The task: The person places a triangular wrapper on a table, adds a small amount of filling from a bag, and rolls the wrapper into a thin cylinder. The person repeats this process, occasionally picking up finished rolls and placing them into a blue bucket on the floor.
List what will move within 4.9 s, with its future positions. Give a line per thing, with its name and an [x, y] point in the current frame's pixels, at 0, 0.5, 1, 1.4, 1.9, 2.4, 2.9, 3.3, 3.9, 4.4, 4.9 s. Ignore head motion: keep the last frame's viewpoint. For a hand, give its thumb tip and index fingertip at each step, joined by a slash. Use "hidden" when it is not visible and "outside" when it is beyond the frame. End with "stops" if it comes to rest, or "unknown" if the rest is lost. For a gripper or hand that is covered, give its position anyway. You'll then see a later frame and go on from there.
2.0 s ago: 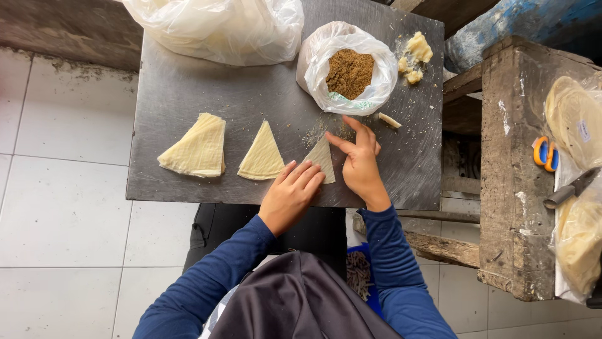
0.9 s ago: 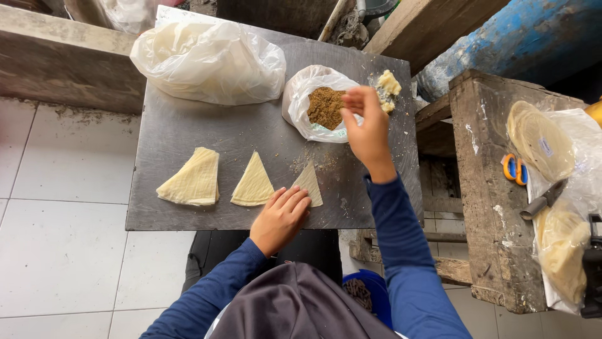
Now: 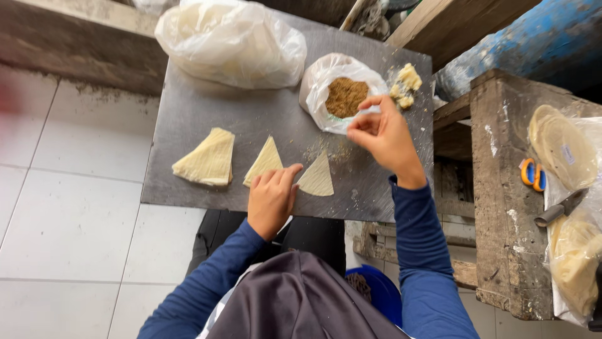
triangular pastry wrapper: [317, 177] [312, 181] [314, 180] [314, 180] [314, 180] [312, 180] [314, 178] [320, 175] [327, 173] [326, 167] [324, 174]
left hand: [296, 187]/[299, 168] [298, 186]/[301, 165] [302, 185]/[302, 162] [297, 191]/[292, 162] [298, 187]/[295, 159] [295, 184]/[294, 157] [293, 187]/[293, 158] [313, 182]/[315, 158] [317, 182]/[322, 161] [319, 192]/[328, 169] [318, 190]/[322, 167]
right hand: [350, 134]/[360, 111] [320, 175]/[316, 155] [330, 185]/[337, 164] [348, 110]/[357, 83] [341, 117]/[350, 97] [320, 178]/[316, 158] [327, 184]/[328, 164] [328, 188]/[335, 168] [331, 186]/[344, 167] [323, 183]/[337, 167] [322, 186]/[334, 158]

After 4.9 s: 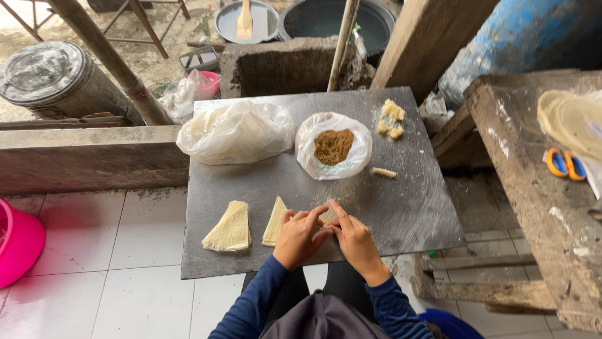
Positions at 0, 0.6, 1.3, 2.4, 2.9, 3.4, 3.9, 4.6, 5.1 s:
triangular pastry wrapper: [328, 215] [326, 215] [325, 214] [324, 218] [324, 220] [325, 223] [358, 182] stops
left hand: [327, 231]/[325, 209] [326, 230]/[324, 206] [314, 224]/[323, 208] [319, 222]/[319, 207] [319, 225]/[312, 206] [322, 228]/[317, 211] [295, 208]/[283, 186] [273, 244]/[268, 223] [264, 245]/[252, 219]
right hand: [329, 227]/[331, 198] [329, 226]/[329, 200] [327, 225]/[327, 201] [326, 222]/[332, 198] [328, 224]/[336, 203] [327, 223]/[337, 201] [331, 200]/[339, 181] [317, 213]/[316, 197] [271, 242]/[261, 226]

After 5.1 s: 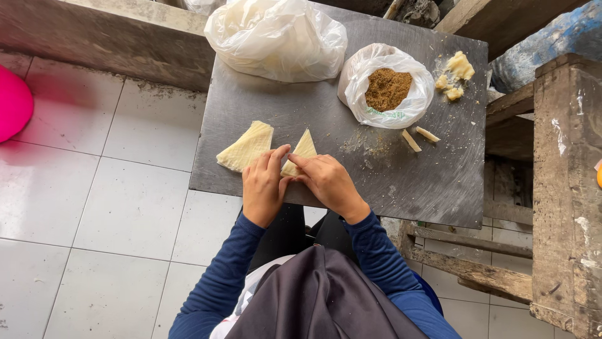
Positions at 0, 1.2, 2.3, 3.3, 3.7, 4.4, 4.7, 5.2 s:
triangular pastry wrapper: [302, 153] [362, 159] [362, 166] stops
left hand: [289, 178]/[285, 147] [322, 183]/[322, 158] [360, 198]/[362, 175] [359, 199]/[361, 177] [358, 199]/[360, 177] [358, 198]/[359, 178] [358, 197]/[359, 177] [346, 183]/[348, 166]
right hand: [298, 177]/[293, 157] [356, 172]/[355, 163] [383, 154]/[371, 138] [383, 153]/[371, 142] [395, 153]/[375, 140] [378, 87]/[380, 90] [376, 92]/[377, 89] [386, 102]/[390, 100]

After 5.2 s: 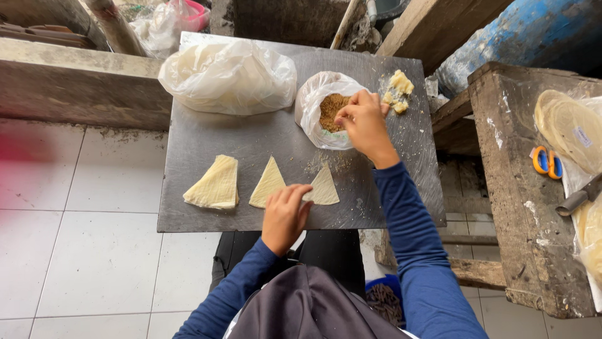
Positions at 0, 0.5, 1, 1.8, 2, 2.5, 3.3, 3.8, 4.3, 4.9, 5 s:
left hand: [311, 203]/[309, 187] [310, 194]/[306, 177] [311, 194]/[309, 180] [313, 201]/[311, 181] [312, 202]/[307, 179] [321, 199]/[318, 178] [317, 205]/[326, 189] [323, 185]/[324, 173] [323, 195]/[325, 181] [312, 192]/[321, 178] [322, 185]/[322, 172]
right hand: [335, 122]/[338, 120] [318, 192]/[316, 188] [347, 205]/[336, 192] [338, 199]/[343, 196] [333, 199]/[340, 194] [324, 202]/[334, 193] [325, 203]/[327, 197] [326, 187]/[330, 184] [328, 197]/[330, 188] [327, 191]/[328, 187] [326, 188]/[330, 184]

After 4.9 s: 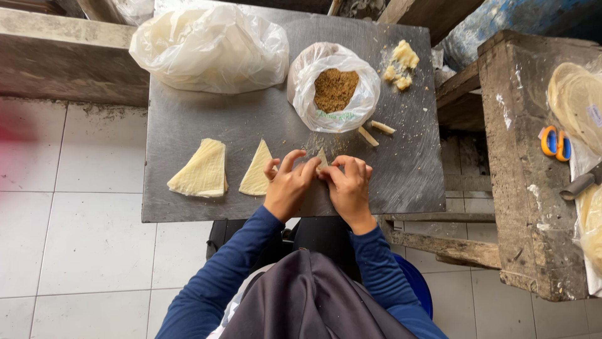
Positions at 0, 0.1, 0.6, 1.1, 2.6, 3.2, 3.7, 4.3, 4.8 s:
triangular pastry wrapper: [322, 165] [320, 165] [319, 166] [318, 171] [307, 170] [371, 127] [370, 139] stops
triangular pastry wrapper: hidden hidden hidden hidden hidden hidden [256, 169] [311, 167] [314, 172]
left hand: [306, 176]/[315, 163] [316, 169]/[316, 156] [307, 177]/[317, 162] [310, 175]/[314, 160] [256, 171]/[244, 152] [247, 192]/[239, 176] [240, 189]/[241, 169] [278, 197]/[272, 174] [307, 199]/[312, 178]
right hand: [321, 176]/[323, 171] [321, 172]/[324, 169] [321, 176]/[322, 172] [320, 176]/[322, 171] [312, 173]/[316, 163] [363, 132]/[369, 122] [257, 184]/[256, 181] [316, 180]/[319, 178] [320, 191]/[318, 183]

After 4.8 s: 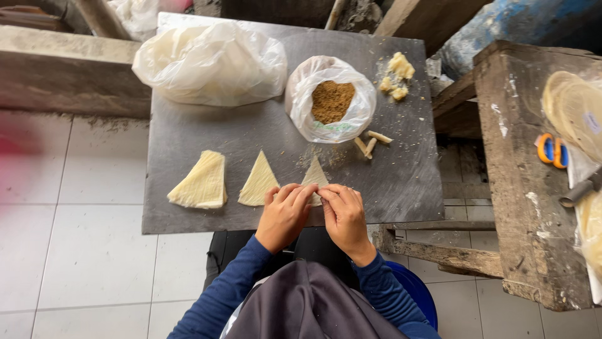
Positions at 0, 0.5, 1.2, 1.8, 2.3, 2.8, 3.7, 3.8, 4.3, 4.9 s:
left hand: [309, 206]/[314, 185] [306, 206]/[313, 186] [308, 203]/[314, 185] [307, 204]/[315, 185] [306, 206]/[314, 187] [306, 207]/[314, 188] [300, 194]/[301, 172] [303, 193]/[301, 171] [298, 197]/[287, 171] [297, 194]/[293, 171]
right hand: [322, 198]/[319, 189] [410, 90]/[400, 75] [413, 105]/[402, 97] [339, 166]/[317, 159] [334, 169]/[315, 159] [329, 166]/[320, 152] [321, 113]/[317, 82] [320, 114]/[319, 81] [324, 178]/[317, 149] [318, 185]/[307, 170]

